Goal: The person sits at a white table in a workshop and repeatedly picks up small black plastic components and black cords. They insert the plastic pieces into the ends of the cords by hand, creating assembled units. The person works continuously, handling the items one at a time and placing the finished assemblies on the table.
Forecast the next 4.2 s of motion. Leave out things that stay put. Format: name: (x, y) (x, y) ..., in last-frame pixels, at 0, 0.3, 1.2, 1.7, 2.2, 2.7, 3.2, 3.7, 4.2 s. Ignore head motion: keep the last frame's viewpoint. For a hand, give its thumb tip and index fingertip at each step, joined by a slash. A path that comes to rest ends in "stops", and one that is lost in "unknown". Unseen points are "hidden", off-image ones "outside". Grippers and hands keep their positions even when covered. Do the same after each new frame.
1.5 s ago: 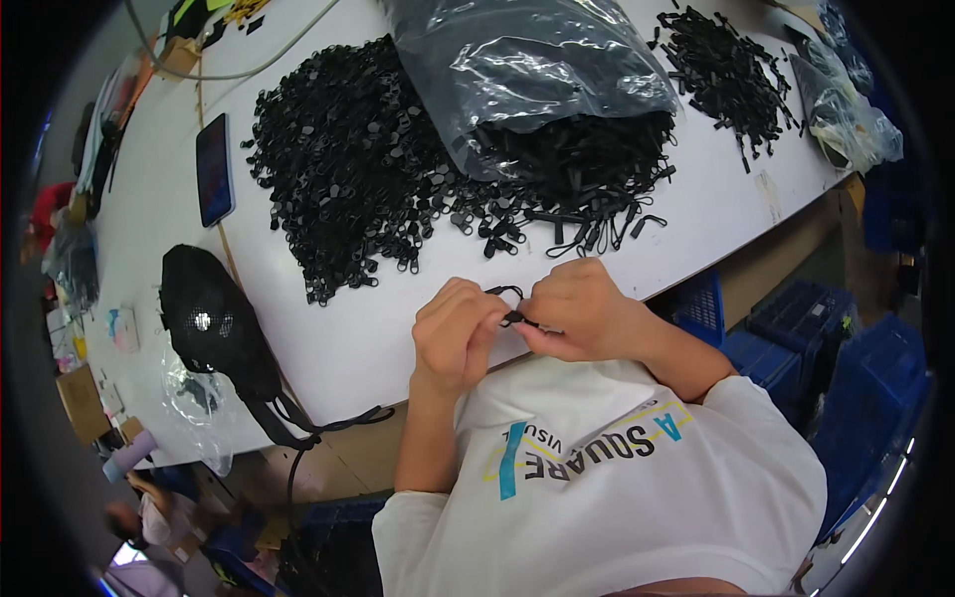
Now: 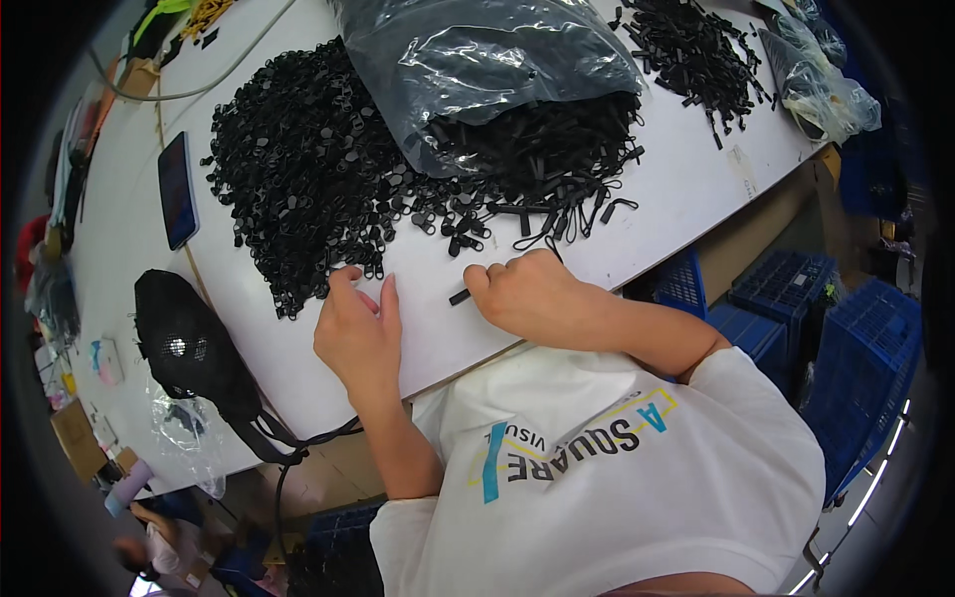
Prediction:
black zipper pull cord: (463, 296) (516, 300) (452, 298) (485, 350) (511, 362) (543, 346) (524, 326) (536, 309) (512, 297)
small black zipper slider: hidden hidden (430, 301) (480, 354) (507, 364) (535, 353) (520, 330) (523, 306) hidden
left hand: (383, 281)/(357, 271) (377, 274)/(363, 277) (416, 319)/(413, 309) (462, 362)/(468, 348) (493, 366)/(504, 356) (532, 340)/(529, 344) (496, 304)/(503, 314) (516, 288)/(522, 270) (493, 305)/(506, 280)
right hand: (499, 294)/(501, 286) (526, 290)/(517, 280) (464, 305)/(463, 295) (506, 351)/(497, 347) (525, 373)/(525, 363) (547, 365)/(548, 346) (531, 338)/(550, 324) (527, 313)/(539, 294) (516, 304)/(524, 296)

